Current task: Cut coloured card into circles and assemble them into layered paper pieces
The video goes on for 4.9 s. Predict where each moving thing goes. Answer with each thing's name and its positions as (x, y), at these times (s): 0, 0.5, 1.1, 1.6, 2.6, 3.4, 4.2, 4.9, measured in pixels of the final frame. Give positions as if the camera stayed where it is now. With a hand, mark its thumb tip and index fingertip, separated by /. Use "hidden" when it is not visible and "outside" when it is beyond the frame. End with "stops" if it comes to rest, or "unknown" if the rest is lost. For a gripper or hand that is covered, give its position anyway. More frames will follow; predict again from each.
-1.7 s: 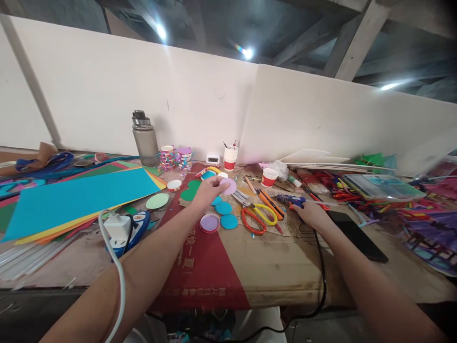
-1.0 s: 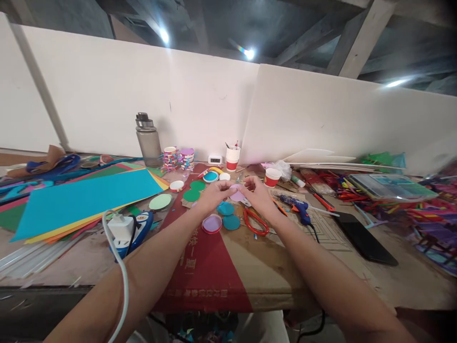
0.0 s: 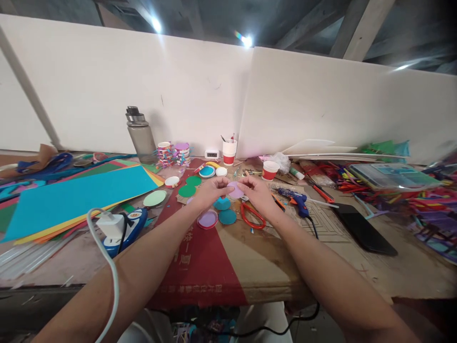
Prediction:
purple card circle: (235, 191) (235, 196) (232, 221) (232, 221) (239, 194) hidden (237, 184) (236, 184)
blue card circle: (213, 197) (213, 197) (213, 197) (214, 196) (220, 185) (228, 179) (233, 177) hidden
left hand: (238, 189)/(233, 188) (240, 187)/(233, 191) (211, 167)/(211, 176) (216, 202)/(220, 192) (224, 181)/(216, 180) (232, 181)/(228, 177) (234, 177)/(232, 181) (240, 183)/(236, 183)
right hand: (238, 184)/(237, 186) (236, 186)/(237, 190) (230, 213)/(231, 217) (233, 227)/(233, 217) (237, 193)/(236, 192) (242, 190)/(236, 179) (239, 182)/(244, 185) (240, 181)/(243, 186)

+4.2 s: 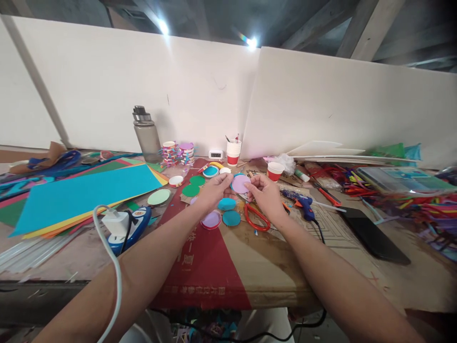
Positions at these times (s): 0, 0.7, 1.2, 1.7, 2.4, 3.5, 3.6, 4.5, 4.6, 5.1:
purple card circle: (241, 184) (240, 184) (240, 185) (240, 184) (240, 185) (237, 186) (236, 186) (226, 176) (225, 176) (221, 169)
red-handled scissors: (251, 212) (251, 212) (251, 212) (251, 212) (251, 212) (251, 212) (251, 212) (250, 209) (251, 207) (250, 179)
left hand: (239, 177)/(237, 181) (245, 183)/(241, 184) (245, 184)/(242, 183) (244, 183)/(241, 183) (245, 184)/(244, 184) (244, 184)/(240, 184) (244, 184)/(239, 185) (230, 175)/(227, 173) (230, 174)/(227, 172) (225, 166)/(222, 166)
right hand: (244, 183)/(248, 185) (245, 181)/(247, 187) (243, 183)/(246, 187) (243, 184)/(248, 188) (244, 184)/(247, 188) (240, 184)/(243, 188) (238, 184)/(242, 188) (252, 212)/(252, 202) (253, 210)/(253, 200) (242, 189)/(243, 170)

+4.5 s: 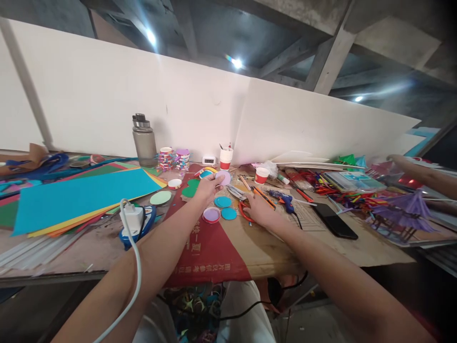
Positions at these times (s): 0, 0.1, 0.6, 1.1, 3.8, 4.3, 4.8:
red-handled scissors: (243, 207) (244, 205) (244, 179) (244, 190) hidden (244, 192) (244, 192)
right hand: (245, 209)/(245, 201) (246, 207)/(245, 200) (238, 188)/(238, 173) (233, 190)/(236, 195) unknown

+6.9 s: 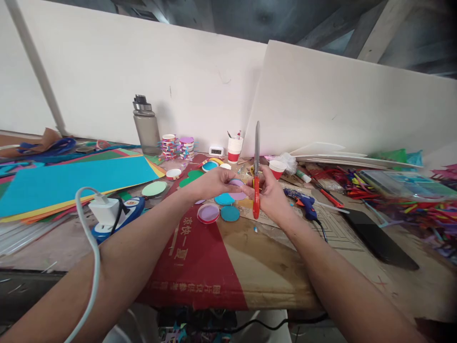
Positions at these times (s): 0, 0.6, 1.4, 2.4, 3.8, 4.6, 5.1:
purple card circle: (236, 186) (245, 179) (230, 166) (230, 166) (224, 169) (223, 175) (219, 177)
red-handled scissors: (256, 180) (269, 177) (252, 186) hidden (251, 190) (251, 194) (251, 197)
left hand: (244, 194)/(242, 192) (255, 178)/(251, 178) (240, 164)/(235, 162) (239, 164)/(235, 162) (234, 171)/(231, 169) (231, 180)/(228, 177) (225, 184)/(225, 177)
right hand: (239, 189)/(247, 172) (250, 178)/(262, 169) (238, 188)/(244, 192) unknown

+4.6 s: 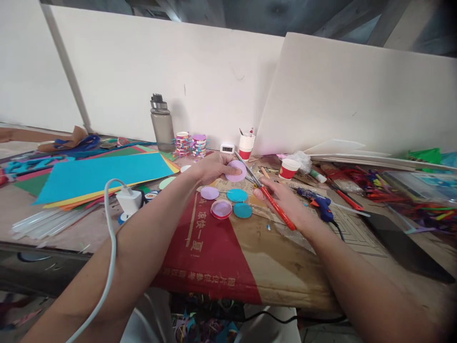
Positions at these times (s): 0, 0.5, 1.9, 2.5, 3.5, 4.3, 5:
purple card circle: (236, 171) (233, 173) (255, 187) (258, 176) (244, 160) stops
red-handled scissors: (264, 191) (265, 193) (272, 180) (282, 175) (264, 184) stops
right hand: (251, 193)/(262, 197) (250, 197)/(264, 201) (254, 186)/(263, 169) (264, 174)/(275, 167) (252, 185)/(254, 186) (250, 186)/(253, 185) (254, 183)/(258, 188)

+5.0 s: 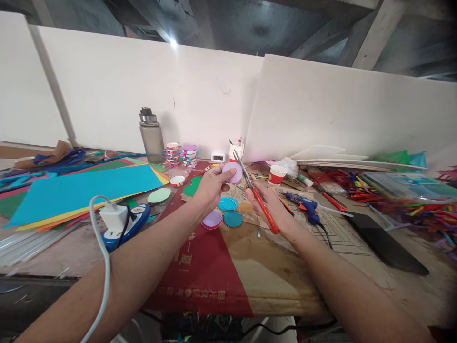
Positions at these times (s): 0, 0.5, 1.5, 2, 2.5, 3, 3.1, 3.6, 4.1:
purple card circle: (232, 172) (230, 172) (241, 189) (244, 197) (244, 192) (245, 190) (244, 190) (243, 191) (231, 175)
red-handled scissors: (255, 192) (255, 193) (262, 185) (258, 190) (265, 188) (263, 189) (262, 189) (258, 193) (258, 194)
left hand: (242, 170)/(237, 170) (239, 171)/(235, 171) (247, 193)/(241, 193) (249, 201)/(242, 199) (255, 191)/(245, 192) (253, 186)/(248, 188) (253, 186)/(247, 189) (253, 188)/(247, 191) (238, 167)/(232, 171)
right hand: (243, 193)/(247, 197) (244, 193)/(252, 199) (246, 191)/(253, 171) (247, 194)/(251, 179) (249, 187)/(258, 180) (248, 188)/(257, 179) (248, 187)/(256, 177) (246, 191)/(252, 178) (247, 193)/(249, 182)

